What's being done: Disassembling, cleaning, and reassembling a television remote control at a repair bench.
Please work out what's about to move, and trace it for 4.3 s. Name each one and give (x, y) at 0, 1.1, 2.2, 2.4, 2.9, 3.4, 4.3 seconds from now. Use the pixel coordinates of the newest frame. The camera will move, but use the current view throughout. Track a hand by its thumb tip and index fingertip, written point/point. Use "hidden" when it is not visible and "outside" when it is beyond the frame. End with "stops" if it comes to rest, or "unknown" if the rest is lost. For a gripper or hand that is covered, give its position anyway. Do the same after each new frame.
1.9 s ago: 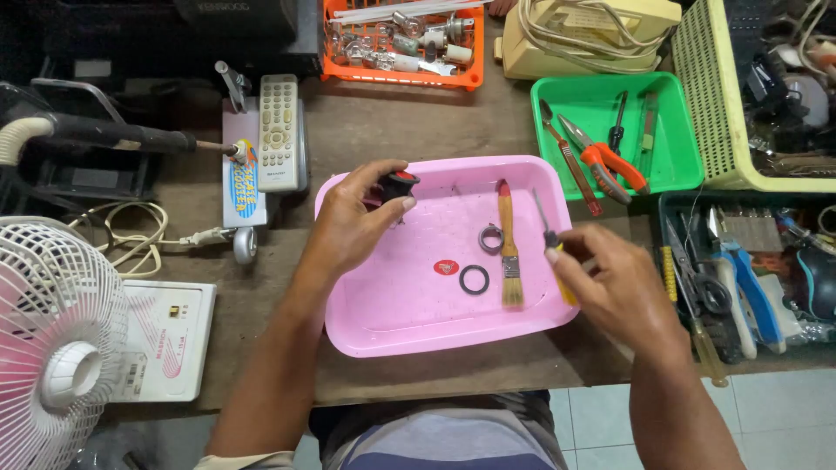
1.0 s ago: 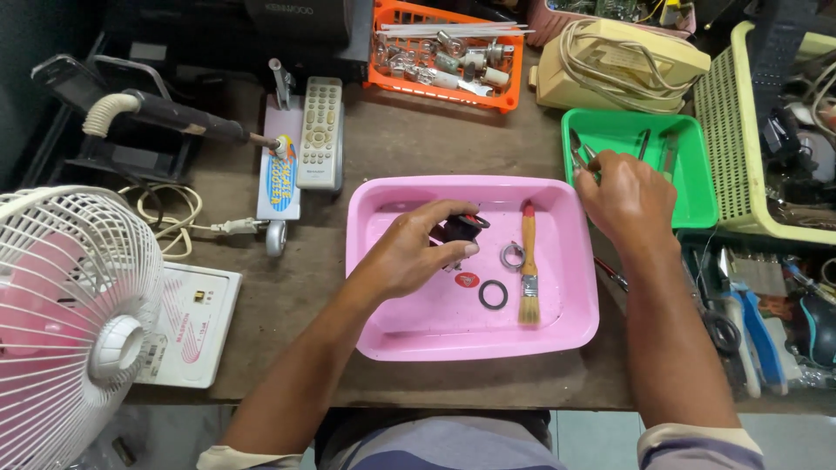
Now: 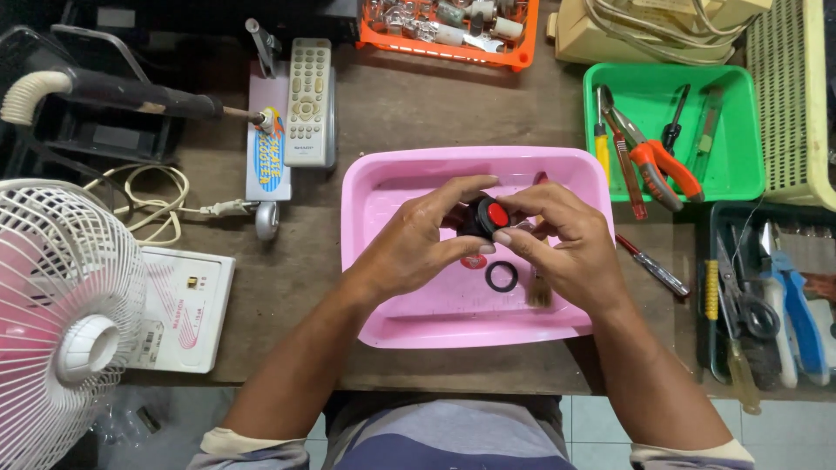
black push-button switch with red cap: (483, 218) (501, 223) (500, 250) (507, 229) (481, 208) (473, 202) (480, 234)
black rubber ring: (502, 275) (502, 275) (502, 275) (502, 275) (502, 275) (501, 277) (599, 256)
left hand: (491, 249)/(499, 179) (480, 232)/(495, 186) (480, 249)/(487, 229) (471, 246)/(483, 208) (478, 220)/(484, 179) (471, 222)/(473, 169) (483, 255)/(493, 203)
right hand: (497, 233)/(500, 202) (497, 260)/(528, 198) (502, 286)/(516, 233) (507, 267)/(522, 222) (501, 245)/(523, 196) (501, 301)/(513, 280) (635, 270)/(578, 207)

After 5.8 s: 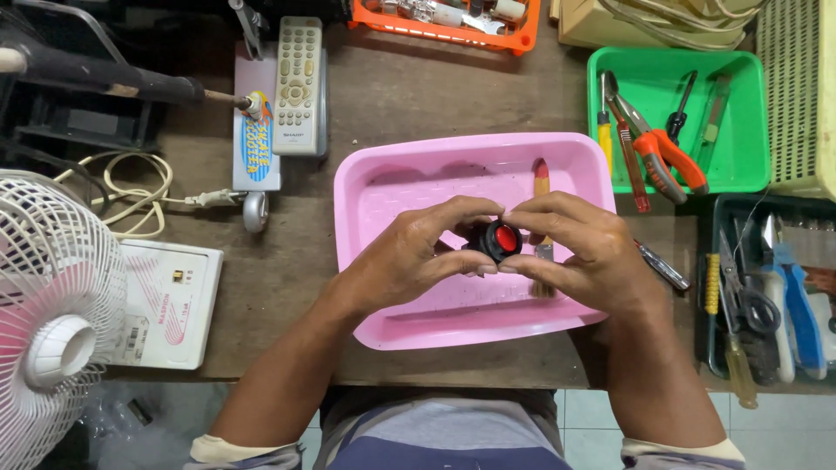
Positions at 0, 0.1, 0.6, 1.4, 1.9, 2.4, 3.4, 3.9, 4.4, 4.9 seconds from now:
black push-button switch with red cap: (494, 240) (494, 238) (490, 236) (492, 239) (490, 238) (491, 244) (488, 237) (488, 244) (487, 253) (477, 235)
black rubber ring: (504, 239) (505, 236) (497, 224) (502, 222) (497, 215) (496, 216) (493, 211) (493, 217) (491, 231) (486, 216)
left hand: (495, 264)/(505, 210) (498, 262)/(508, 208) (485, 250)/(485, 213) (484, 254)/(496, 201) (478, 239)/(488, 197) (480, 242)/(489, 197) (483, 237)/(477, 195) (481, 244)/(482, 211) (478, 264)/(483, 228) (468, 233)/(468, 194)
right hand: (506, 261)/(501, 220) (504, 258)/(500, 218) (505, 270)/(518, 216) (498, 266)/(521, 220) (496, 280)/(516, 212) (485, 276)/(516, 208) (487, 271)/(512, 209) (486, 276)/(504, 218) (486, 285)/(497, 237) (477, 270)/(514, 203)

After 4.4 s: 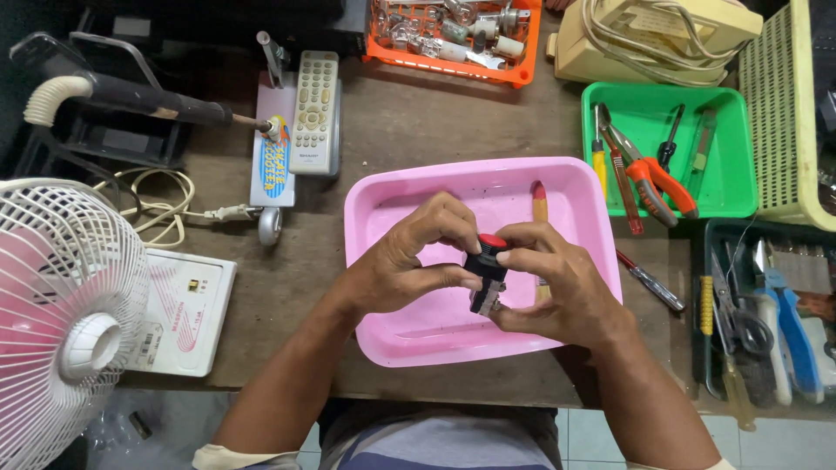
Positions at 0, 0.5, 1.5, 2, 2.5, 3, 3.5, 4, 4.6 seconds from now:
black push-button switch with red cap: (487, 269) (478, 252) (485, 238) (478, 229) (457, 219) (465, 243) (477, 258) stops
black rubber ring: (491, 248) (486, 234) (491, 227) (479, 220) (462, 209) hidden hidden hidden hidden
silver metal ring nut: (525, 248) (525, 248) hidden hidden (524, 246) (519, 233) (492, 257) (496, 256) (497, 264)
left hand: (479, 278)/(483, 245) (469, 250)/(470, 214) (478, 258)/(481, 209) (474, 245)/(483, 192) (463, 220)/(479, 190) (482, 262)/(486, 231) (489, 282)/(495, 239) (483, 283)/(484, 236) (479, 290)/(485, 238)
right hand: (487, 300)/(497, 253) (478, 285)/(512, 222) (481, 271)/(507, 240) (482, 266)/(496, 231) (525, 258)/(521, 235) (524, 250)/(520, 215) (508, 271)/(493, 243) (507, 272)/(496, 244) (506, 264)/(506, 259)

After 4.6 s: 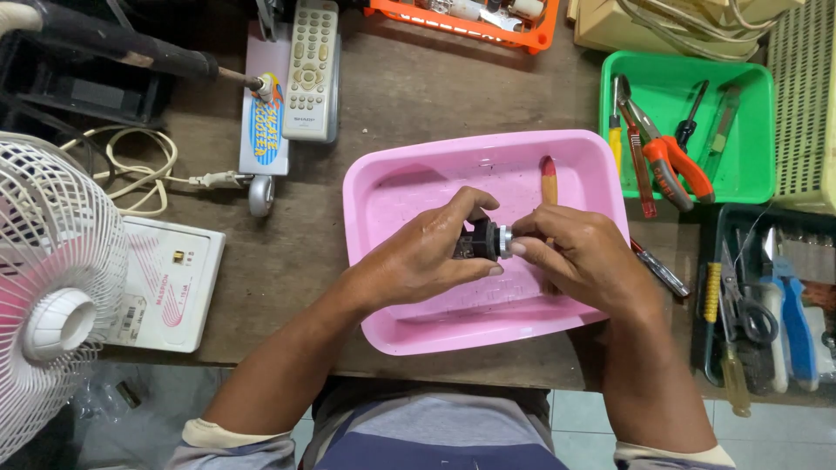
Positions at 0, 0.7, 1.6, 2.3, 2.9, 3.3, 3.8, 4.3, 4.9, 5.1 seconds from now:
right hand: (514, 241)/(513, 236) (514, 256)/(508, 230) (513, 256)/(508, 219) (511, 263)/(506, 223) (511, 259)/(507, 228) (508, 260)/(507, 234) (504, 260)/(507, 233) (505, 259)/(507, 235) (516, 228)/(507, 226) (538, 226)/(529, 207)

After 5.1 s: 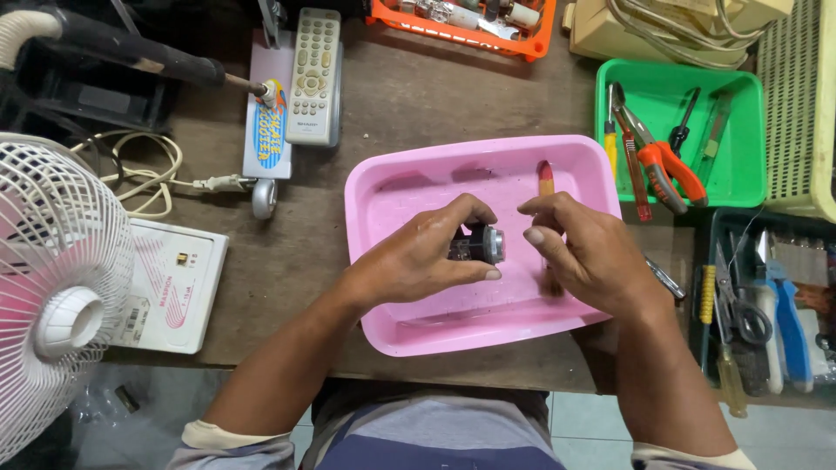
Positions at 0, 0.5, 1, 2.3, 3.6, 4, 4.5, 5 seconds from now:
black push-button switch with red cap: (475, 244) (482, 243) (484, 237) (487, 230) (498, 224) (519, 220) (577, 194) (569, 195)
silver metal ring nut: (494, 244) (499, 244) (500, 236) (510, 226) (517, 212) (535, 209) (601, 175) (589, 177)
left hand: (486, 271)/(490, 224) (497, 263)/(506, 227) (492, 254)/(501, 224) (500, 253)/(498, 205) (509, 266)/(515, 187) (512, 269)/(523, 184) (467, 179)/(436, 218) (459, 184)/(428, 225)
right hand: (535, 228)/(526, 210) (508, 261)/(500, 233) (512, 249)/(506, 223) (512, 234)/(511, 211) (524, 223)/(521, 194) (508, 232)/(530, 191) (589, 195)/(601, 173) (581, 200)/(596, 170)

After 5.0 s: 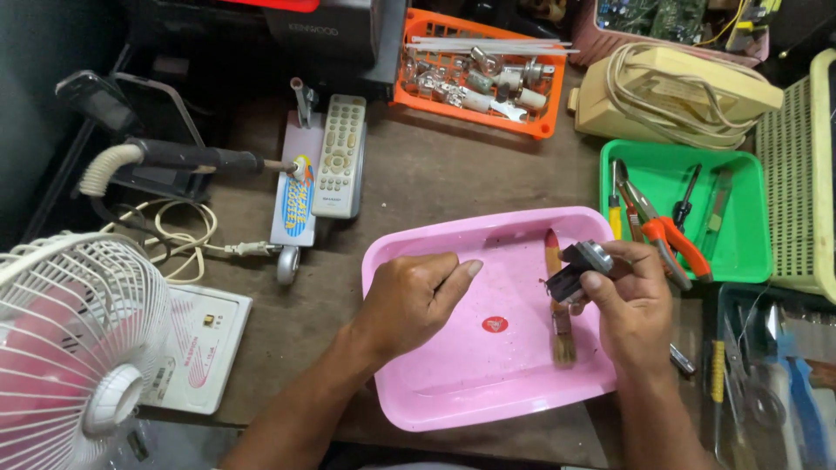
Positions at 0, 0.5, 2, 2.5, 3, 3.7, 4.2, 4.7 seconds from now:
black push-button switch with red cap: (577, 272) (578, 256) (387, 117) stops
silver metal ring nut: (596, 256) (594, 249) (383, 111) stops
left hand: (472, 263)/(442, 299) (461, 259)/(449, 266) (447, 266)/(447, 269) (449, 270)/(446, 269) (447, 263)/(447, 261) (447, 242)/(407, 212) (455, 391)/(470, 323) (406, 317)/(373, 263)
right hand: (589, 275)/(603, 246) (566, 273)/(608, 237) (376, 146)/(399, 100) (378, 145)/(400, 112) (379, 149)/(403, 107) (436, 364)/(404, 260) (540, 306)/(535, 202) (608, 300)/(619, 276)

